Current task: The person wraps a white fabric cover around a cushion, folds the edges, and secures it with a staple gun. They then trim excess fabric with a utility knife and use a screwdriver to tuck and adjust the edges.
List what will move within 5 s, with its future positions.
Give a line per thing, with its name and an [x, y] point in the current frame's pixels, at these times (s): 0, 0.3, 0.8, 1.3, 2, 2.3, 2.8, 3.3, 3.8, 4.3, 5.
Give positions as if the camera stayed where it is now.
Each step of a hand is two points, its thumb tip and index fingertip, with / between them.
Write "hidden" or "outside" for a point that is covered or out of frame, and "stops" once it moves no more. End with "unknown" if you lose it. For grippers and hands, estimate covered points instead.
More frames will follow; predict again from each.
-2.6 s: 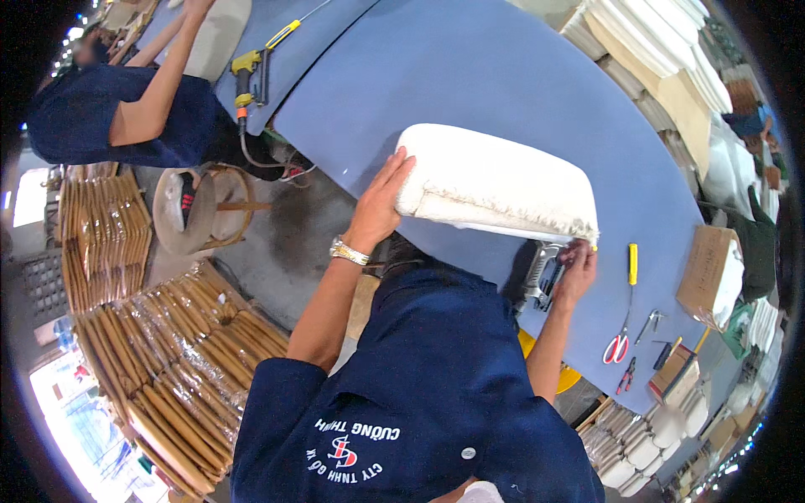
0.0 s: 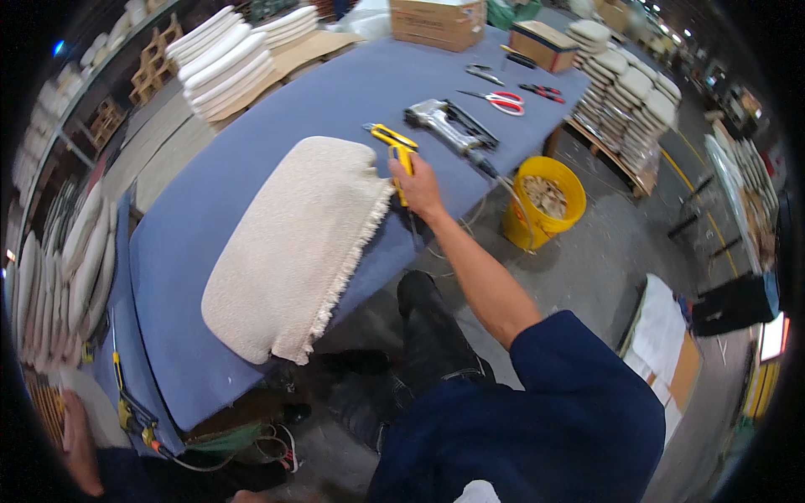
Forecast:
cushion with white fabric cover: [296, 245] [296, 245] [296, 245] [296, 245] [296, 245] [296, 245] [280, 226] [224, 189] [225, 204] [274, 207] [299, 232]
yellow and blue screwdriver: [404, 191] [402, 193] [405, 200] [415, 200] [442, 174] [436, 174] [405, 217] [252, 197] [248, 204] [304, 218] [178, 247]
left hand: [107, 454]/[67, 432] [132, 361]/[96, 341] [149, 347]/[115, 328] [261, 368]/[233, 355] [308, 350]/[292, 331] [299, 349]/[290, 322] [222, 300]/[225, 306] [160, 239]/[174, 239] [176, 267]/[190, 266] [237, 292]/[235, 299] [212, 297]/[216, 288]
right hand: [392, 162]/[399, 170] [390, 162]/[396, 169] [396, 166]/[398, 175] [402, 163]/[402, 168] [416, 147]/[412, 152] [414, 149]/[410, 155] [376, 188]/[379, 190] [205, 199]/[203, 170] [199, 235]/[213, 220] [244, 249]/[249, 245] [102, 269]/[121, 273]

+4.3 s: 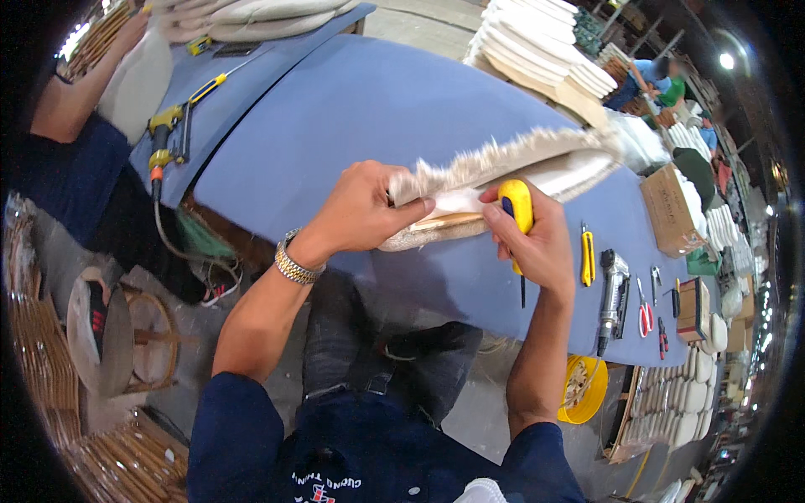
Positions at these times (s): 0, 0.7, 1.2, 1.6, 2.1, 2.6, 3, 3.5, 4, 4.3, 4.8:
cushion with white fabric cover: [497, 186] [484, 221] [481, 226] [479, 231] [491, 233] [492, 260] [480, 289] [487, 283] [495, 284] [499, 277] [488, 267]
yellow and blue screwdriver: [518, 233] [434, 129] [426, 99] [450, 90] [450, 100] [420, 118] [388, 161] [370, 212] [343, 213] [335, 217] [362, 181]
left hand: [424, 206]/[407, 204] [395, 175]/[406, 175] [374, 186]/[377, 158] [389, 195]/[381, 168] [371, 180]/[360, 182] [349, 217]/[349, 208] [343, 246]/[338, 220] [347, 241]/[344, 212] [345, 233]/[345, 212] [347, 228]/[347, 207] [349, 227]/[342, 210]
right hand: [490, 203]/[488, 202] [456, 41]/[440, 69] [427, 17]/[433, 33] [461, 1]/[451, 31] [470, 3]/[452, 24] [364, 77]/[387, 69] [361, 131]/[375, 133] [393, 156]/[386, 147] [361, 151]/[359, 138] [345, 153]/[344, 139] [366, 142]/[375, 136]

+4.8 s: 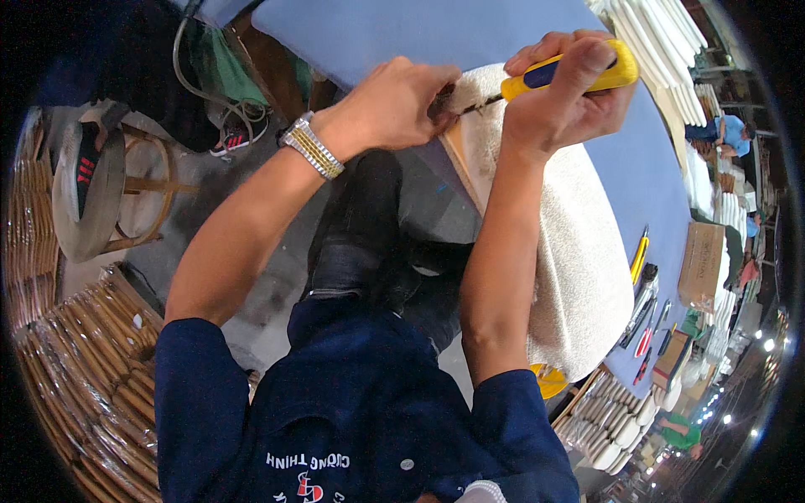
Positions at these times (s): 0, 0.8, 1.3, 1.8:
cushion with white fabric cover: [560, 220] [573, 229] [568, 226] [522, 199]
yellow and blue screwdriver: [547, 75] [545, 80] [548, 85] [689, 292]
left hand: [450, 113]/[449, 90] [466, 108]/[463, 89] [457, 110]/[461, 89] [419, 141]/[450, 98]
right hand: [598, 45]/[579, 40] [579, 24]/[589, 43] [595, 34]/[594, 43] [736, 278]/[734, 259]

